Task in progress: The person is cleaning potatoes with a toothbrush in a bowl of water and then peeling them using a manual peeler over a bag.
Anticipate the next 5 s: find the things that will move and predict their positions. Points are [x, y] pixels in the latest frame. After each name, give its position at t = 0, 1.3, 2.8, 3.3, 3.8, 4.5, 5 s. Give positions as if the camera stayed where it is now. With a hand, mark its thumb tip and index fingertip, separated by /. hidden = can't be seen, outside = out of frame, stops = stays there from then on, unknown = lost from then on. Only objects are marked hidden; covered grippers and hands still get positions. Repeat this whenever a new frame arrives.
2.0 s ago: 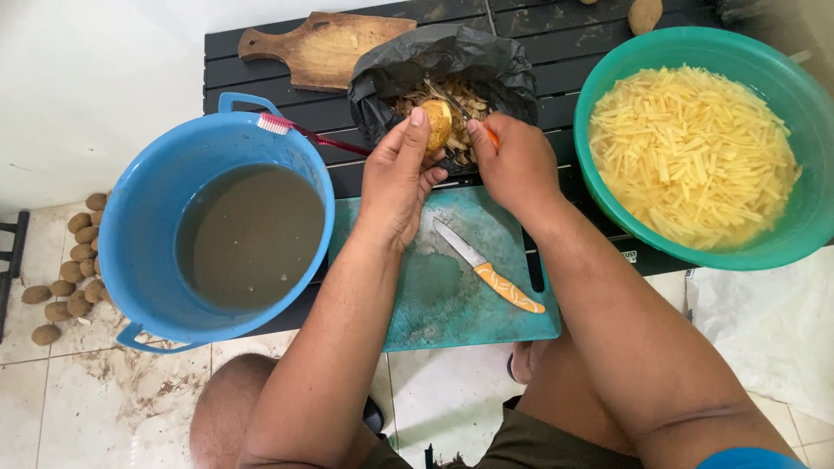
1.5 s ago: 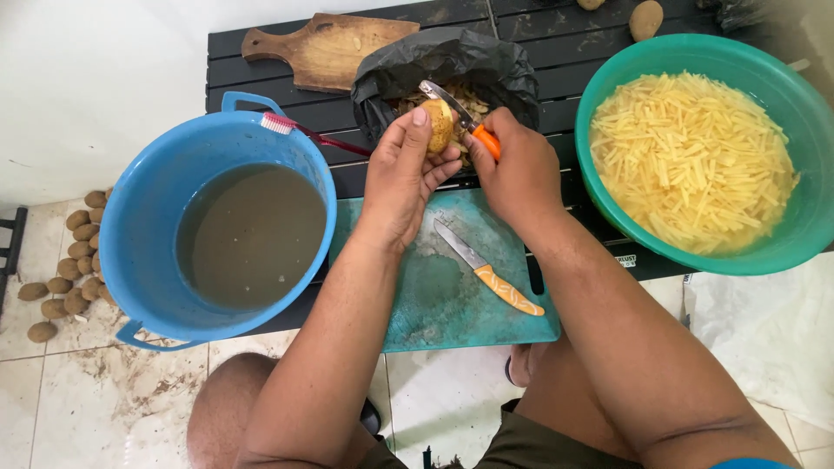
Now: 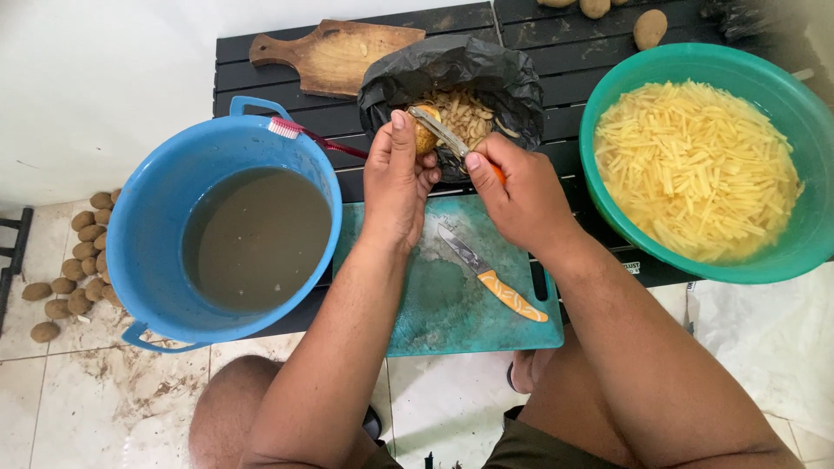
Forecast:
orange-handled metal peeler: [463, 150] [462, 153] [469, 141] [454, 157] [486, 129] [454, 149] [486, 117]
left hand: [398, 115]/[420, 124] [398, 116]/[428, 128] [388, 116]/[429, 122] [387, 123]/[427, 123] [405, 124]/[421, 121] [395, 118]/[425, 121] [426, 125]/[420, 118]
right hand: [472, 155]/[474, 175] [475, 155]/[469, 180] [476, 146]/[472, 150] [457, 162]/[462, 180] [496, 133]/[485, 165] [457, 155]/[463, 182] [488, 127]/[489, 137]

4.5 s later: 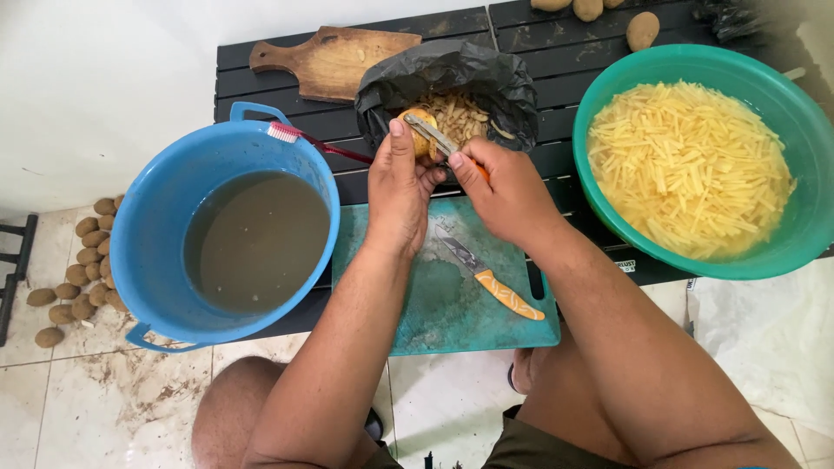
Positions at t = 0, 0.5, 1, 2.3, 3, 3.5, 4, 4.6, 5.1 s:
small yellow-brown potato: [420, 133] [430, 135] [432, 127] [407, 134] [415, 144] [418, 145] [413, 143] [419, 147] [439, 149]
orange-handled metal peeler: [452, 150] [484, 118] [485, 120] [439, 154] [435, 140] [470, 130] [434, 150] [440, 141] [467, 130]
left hand: [394, 121]/[424, 123] [425, 126]/[419, 120] [429, 125]/[414, 105] [372, 119]/[418, 118] [383, 127]/[428, 137] [383, 122]/[422, 134] [379, 128]/[419, 137] [387, 129]/[422, 138] [416, 123]/[439, 111]
right hand: [455, 155]/[462, 181] [486, 128]/[488, 138] [489, 136]/[484, 138] [447, 170]/[419, 135] [451, 161]/[426, 124] [477, 140]/[461, 115] [450, 161]/[413, 126] [453, 152]/[423, 121] [469, 147]/[470, 107]

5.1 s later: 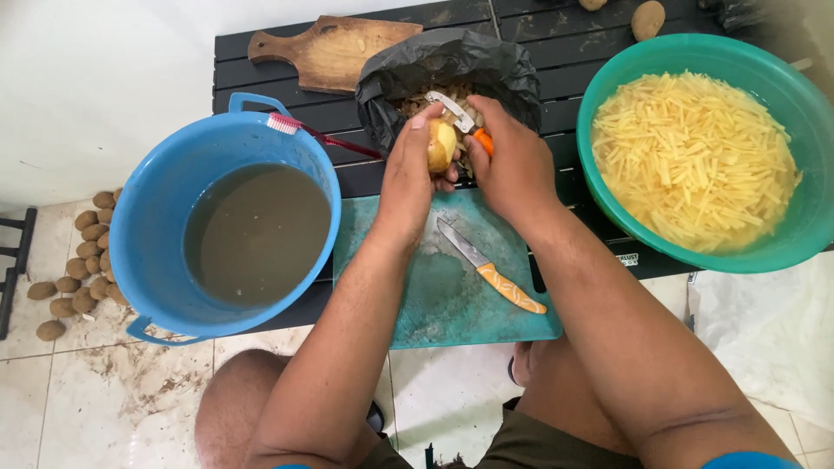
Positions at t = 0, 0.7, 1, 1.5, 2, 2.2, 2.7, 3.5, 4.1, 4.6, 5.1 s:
small yellow-brown potato: [439, 145] [449, 152] [423, 139] [415, 140] [440, 145] [435, 140] [429, 134] [431, 131] [431, 140] [437, 145] [431, 130]
orange-handled metal peeler: [468, 125] [485, 108] [451, 135] [446, 159] [472, 137] [476, 129] [466, 136] [465, 142] [464, 141] [459, 134] [475, 118]
left hand: [417, 118]/[439, 106] [437, 134]/[444, 123] [381, 118]/[435, 137] [383, 124]/[422, 122] [416, 131]/[433, 125] [411, 128]/[428, 118] [401, 120]/[426, 115] [402, 112]/[440, 128] [411, 118]/[439, 135] [418, 129]/[443, 144] [416, 119]/[427, 113]
right hand: [470, 143]/[471, 102] [486, 129]/[490, 89] [466, 149]/[441, 108] [463, 168]/[438, 135] [485, 140]/[466, 124] [492, 139]/[473, 121] [479, 146]/[456, 115] [478, 153]/[458, 124] [478, 152]/[456, 125] [475, 133]/[451, 118] [476, 135]/[471, 101]

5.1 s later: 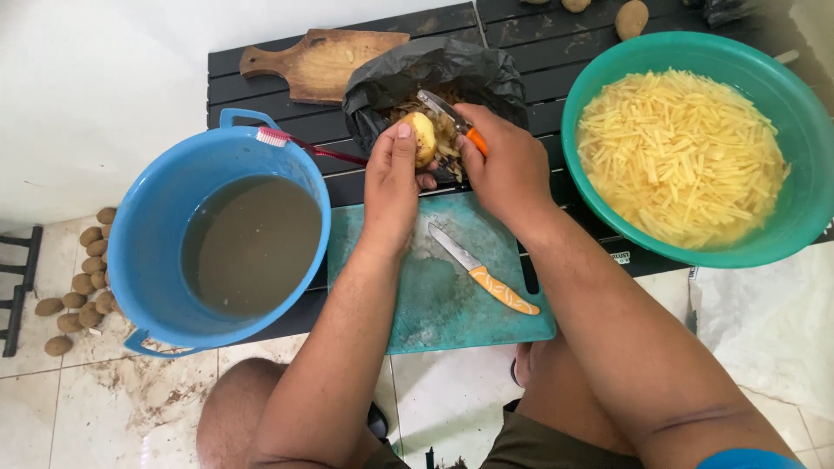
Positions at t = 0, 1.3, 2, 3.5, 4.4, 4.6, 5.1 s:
small yellow-brown potato: [420, 138] [409, 148] [410, 143] [426, 149] [417, 137] [417, 138] [435, 148]
orange-handled metal peeler: [463, 125] [437, 164] [449, 158] [467, 135] [448, 153] [448, 150] [463, 126]
left hand: [404, 128]/[416, 121] [373, 131]/[418, 149] [375, 119]/[412, 142] [409, 132]/[425, 127] [392, 128]/[412, 115] [391, 128]/[414, 113] [409, 134]/[431, 122]
right hand: [465, 142]/[459, 109] [449, 170]/[425, 144] [466, 168]/[438, 143] [474, 154]/[468, 128] [461, 160]/[437, 131] [464, 157]/[438, 129] [482, 131]/[455, 114]

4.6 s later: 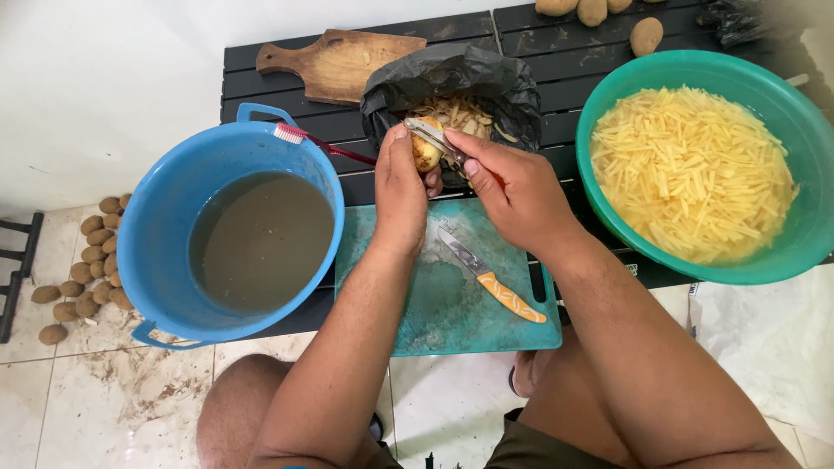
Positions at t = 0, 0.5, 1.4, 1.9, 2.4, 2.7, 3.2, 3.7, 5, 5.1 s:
small yellow-brown potato: [425, 143] [442, 153] [427, 154] [432, 156] [411, 153] [406, 152] [422, 161] [419, 144] stops
orange-handled metal peeler: [457, 156] [471, 134] [462, 155] [479, 130] [452, 169] [452, 167] [452, 154] [458, 131] [473, 133] [467, 143]
left hand: [401, 132]/[423, 118] [418, 139]/[439, 128] [406, 135]/[421, 132] [407, 139]/[428, 141] [385, 132]/[418, 145] [380, 133]/[412, 133] [397, 143]/[430, 157] [398, 129]/[411, 130] [407, 131]/[426, 132] [405, 136]/[418, 130]
right hand: [473, 164]/[449, 135] [489, 139]/[464, 121] [481, 163]/[454, 141] [486, 137]/[468, 117] [467, 173]/[442, 154] [471, 173]/[443, 157] [469, 158]/[444, 145] [463, 145]/[456, 114] [485, 142]/[461, 121] [481, 153]/[458, 131]

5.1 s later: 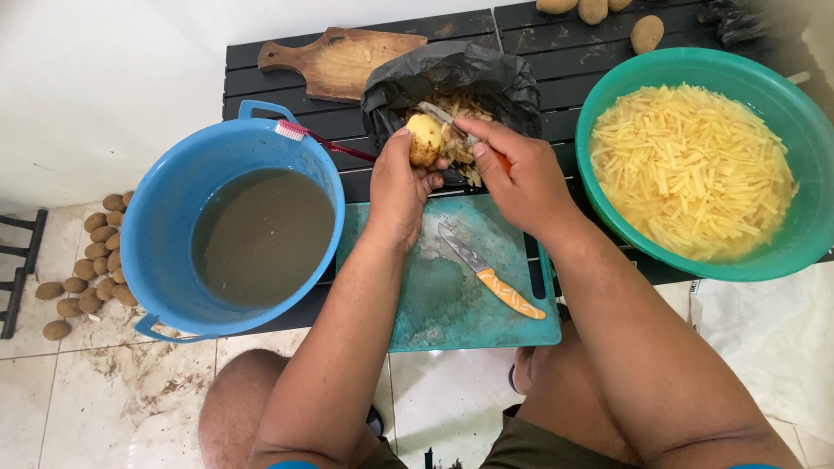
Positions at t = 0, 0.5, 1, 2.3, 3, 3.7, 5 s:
orange-handled metal peeler: [468, 137] [474, 117] [474, 133] [452, 140] [465, 144] [472, 136] [470, 134]
left hand: [406, 130]/[419, 125] [408, 133]/[427, 118] [438, 153]/[417, 110] [440, 163]/[418, 124] [437, 160]/[417, 115] [443, 158]/[422, 126] [450, 166]/[423, 126]
right hand: [481, 147]/[459, 124] [488, 129]/[467, 103] [488, 143]/[464, 119] [465, 147]/[444, 130] [477, 149]/[455, 132] [485, 143]/[464, 127] [480, 139]/[464, 128]

